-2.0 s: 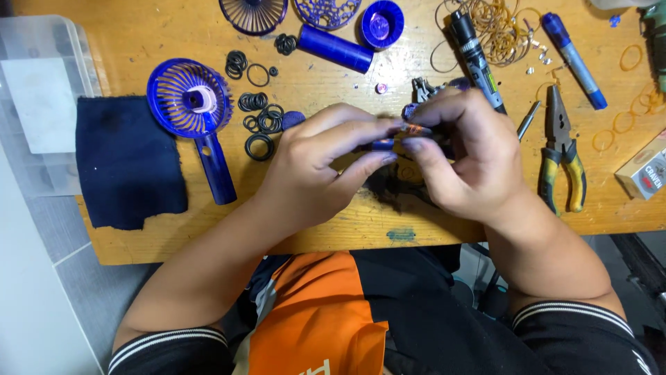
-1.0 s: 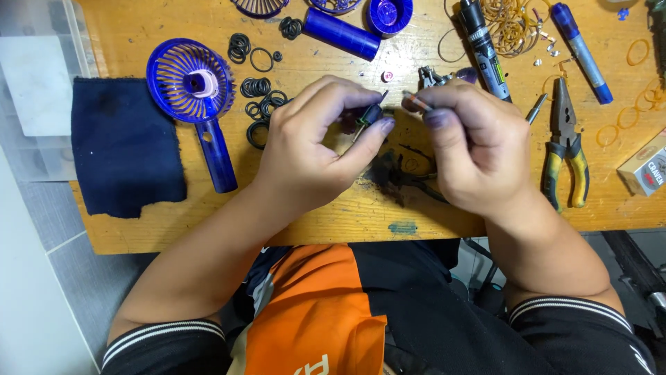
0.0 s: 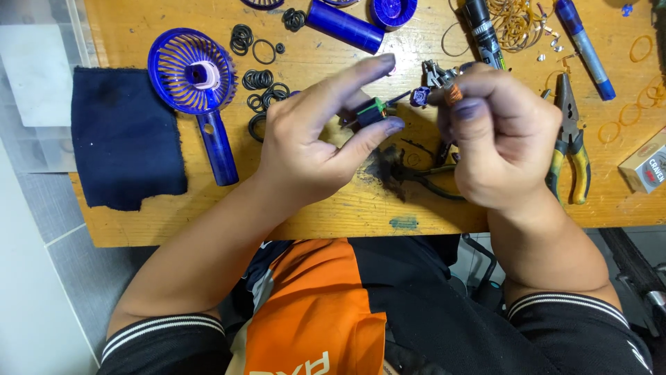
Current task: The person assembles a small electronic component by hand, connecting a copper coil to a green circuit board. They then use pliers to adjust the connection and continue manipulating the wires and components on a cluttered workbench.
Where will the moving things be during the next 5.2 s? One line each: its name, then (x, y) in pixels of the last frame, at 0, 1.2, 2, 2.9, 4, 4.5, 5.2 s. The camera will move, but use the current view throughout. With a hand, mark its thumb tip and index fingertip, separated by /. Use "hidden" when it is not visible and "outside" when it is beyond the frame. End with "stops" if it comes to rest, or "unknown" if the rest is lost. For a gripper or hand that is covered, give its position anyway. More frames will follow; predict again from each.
small green and black rotor with metal shaft: (370, 112) (380, 103) (378, 116) (376, 109) (373, 111) (383, 98) (377, 101)
copper coil on a metal core: (454, 94) (452, 98) (443, 81) (424, 90) (399, 112) (408, 112) (411, 107)
left hand: (396, 124)/(386, 81) (387, 115)/(388, 82) (389, 122)/(392, 98) (387, 128)/(390, 90) (383, 122)/(379, 99) (370, 98)/(385, 76) (359, 92)/(375, 83)
right hand: (466, 99)/(437, 96) (441, 115)/(448, 107) (447, 92)/(433, 81) (415, 104)/(414, 99) (408, 121)/(408, 113) (419, 121)/(414, 118) (422, 114)/(417, 108)

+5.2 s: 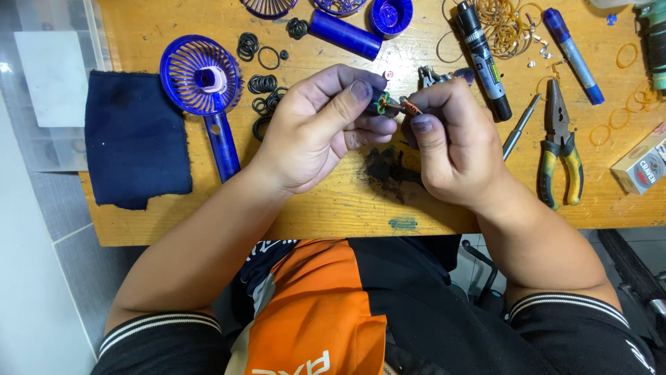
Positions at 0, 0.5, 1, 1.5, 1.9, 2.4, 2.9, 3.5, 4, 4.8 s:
small green and black rotor with metal shaft: (379, 102) (382, 102) (388, 107) (384, 101) (384, 106) (375, 128) (380, 111) (387, 117) (383, 112) (387, 107)
copper coil on a metal core: (411, 108) (413, 104) (419, 101) (419, 101) (414, 110) (415, 113) (423, 104) (420, 105) (427, 106) (422, 100)
left hand: (362, 93)/(377, 86) (364, 95)/(374, 96) (372, 102)/(382, 98) (373, 100)/(375, 95) (389, 114)/(382, 89) (408, 143)/(383, 116) (386, 131)/(401, 91) (384, 122)/(402, 96) (397, 126)/(395, 97) (397, 126)/(400, 100)
right hand: (422, 115)/(417, 110) (424, 114)/(416, 110) (431, 113)/(420, 108) (432, 114)/(422, 108) (418, 114)/(430, 106) (433, 117)/(412, 105) (433, 114)/(427, 95) (426, 112)/(424, 96) (421, 118)/(431, 104) (428, 105)/(432, 100)

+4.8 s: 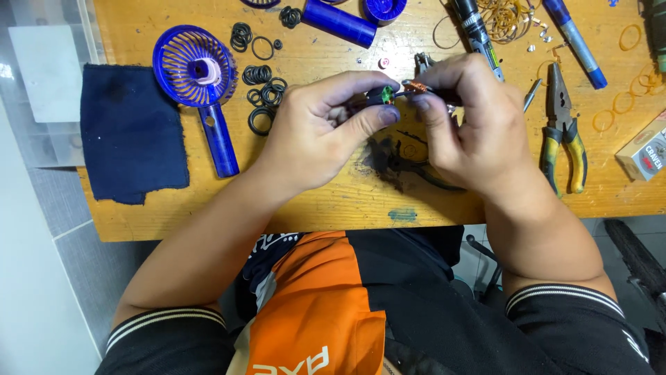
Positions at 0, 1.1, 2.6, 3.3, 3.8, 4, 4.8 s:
small green and black rotor with metal shaft: (381, 96) (376, 89) (381, 96) (389, 117) (385, 106) (380, 100) (384, 90)
copper coil on a metal core: (415, 87) (400, 100) (403, 108) (410, 104) (411, 89) (408, 104) (408, 91)
left hand: (391, 115)/(393, 89) (368, 100)/(391, 69) (375, 98)/(394, 81) (380, 120)/(378, 104) (376, 103)/(384, 95) (374, 94)/(370, 86) (382, 107)/(395, 77)
right hand: (422, 92)/(426, 88) (409, 106)/(406, 93) (411, 113)/(419, 99) (416, 110)/(405, 98) (421, 97)/(413, 91) (408, 109)/(420, 95) (418, 102)/(407, 89)

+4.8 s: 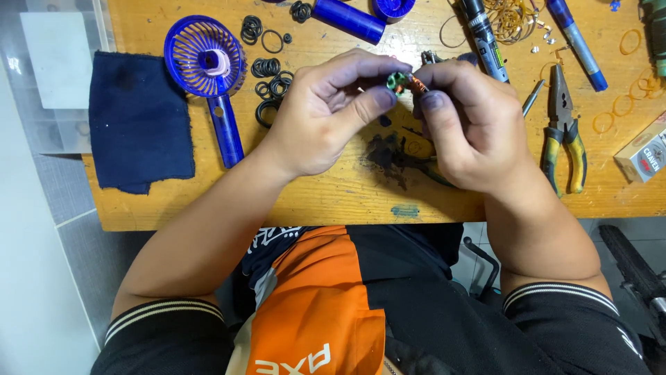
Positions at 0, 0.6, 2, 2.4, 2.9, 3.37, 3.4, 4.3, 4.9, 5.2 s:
small green and black rotor with metal shaft: (394, 82) (388, 80) (394, 83) (393, 90) (400, 97) (398, 99) (397, 99) (398, 100) (396, 106) (396, 113)
copper coil on a metal core: (417, 84) (406, 85) (422, 87) (428, 90) (433, 91) (431, 99) (431, 101) (387, 150) (383, 155) (388, 163)
left hand: (392, 99)/(406, 70) (384, 88)/(398, 64) (389, 91)/(404, 67) (388, 95)/(406, 74) (388, 109)/(383, 72) (384, 111)/(365, 81) (384, 111)/(365, 80) (382, 117)/(365, 90) (390, 114)/(391, 83) (399, 119)/(402, 93)
right hand: (427, 96)/(416, 83) (422, 97)/(420, 81) (442, 86)/(423, 86) (446, 93)/(427, 95) (451, 96)/(428, 102) (451, 103)/(423, 110) (450, 105)/(422, 111) (418, 135)/(395, 126) (406, 135)/(393, 130) (410, 146)/(397, 138)

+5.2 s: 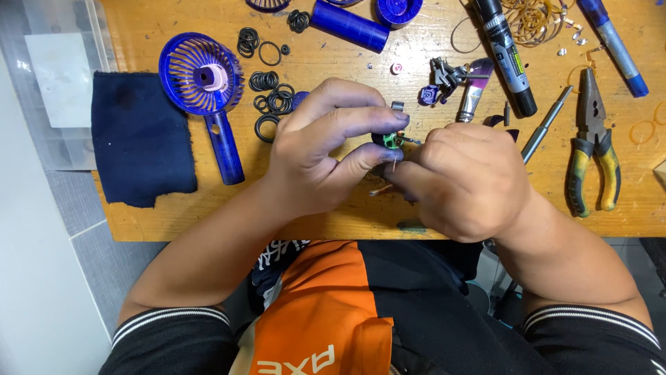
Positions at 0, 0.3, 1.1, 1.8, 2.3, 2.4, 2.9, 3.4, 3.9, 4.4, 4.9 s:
small green and black rotor with metal shaft: (390, 139) (392, 143) (393, 132) (372, 114) (399, 124) (398, 116) (372, 105) (386, 122) (387, 120) (389, 115) (408, 161)
copper coil on a metal core: (383, 190) (431, 175) (417, 143) (376, 181) (438, 131) (433, 127) (418, 140) (431, 113) (426, 126) (441, 124) (448, 158)
left hand: (393, 145)/(396, 118) (402, 162)/(393, 126) (395, 161)/(388, 119) (367, 115)/(366, 96) (399, 151)/(407, 99) (399, 138)/(406, 99) (362, 93)/(378, 77) (378, 124)/(402, 109) (371, 108)/(393, 98) (378, 127)/(397, 91) (398, 164)/(405, 157)
right hand: (406, 173)/(394, 162) (451, 160)/(426, 157) (425, 142)/(432, 128) (402, 170)/(391, 162) (444, 133)/(429, 108) (433, 127)/(435, 108) (424, 142)/(417, 116) (434, 123)/(427, 98) (429, 133)/(434, 112) (439, 133)/(428, 107) (466, 152)/(455, 144)

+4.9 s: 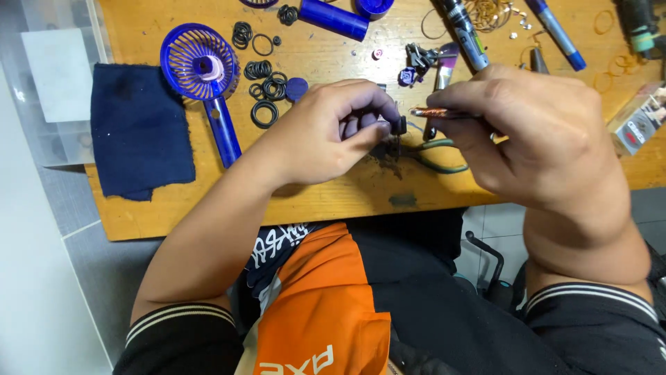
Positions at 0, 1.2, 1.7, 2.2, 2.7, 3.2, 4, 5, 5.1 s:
small green and black rotor with metal shaft: (398, 126) hidden hidden (379, 149) (353, 157) (356, 170) (362, 167) (374, 173) (372, 160)
copper coil on a metal core: (433, 112) (458, 153) (421, 159) (472, 76) (467, 79) (461, 115) (425, 167) (400, 145) (399, 141)
left hand: (389, 129)/(394, 123) (445, 161)/(409, 210) (410, 148)/(407, 162) (389, 161)/(410, 143) (373, 171)/(375, 157) (373, 183)/(369, 163) (352, 164)/(380, 151) (367, 176)/(395, 156) (365, 164)/(391, 154)
right hand: (447, 105)/(438, 99) (464, 127)/(473, 112) (473, 137)/(448, 126) (483, 84)/(494, 67) (487, 86)/(469, 63) (463, 123)/(468, 113) (438, 176)/(440, 156) (426, 149)/(417, 121) (426, 140)/(427, 128)

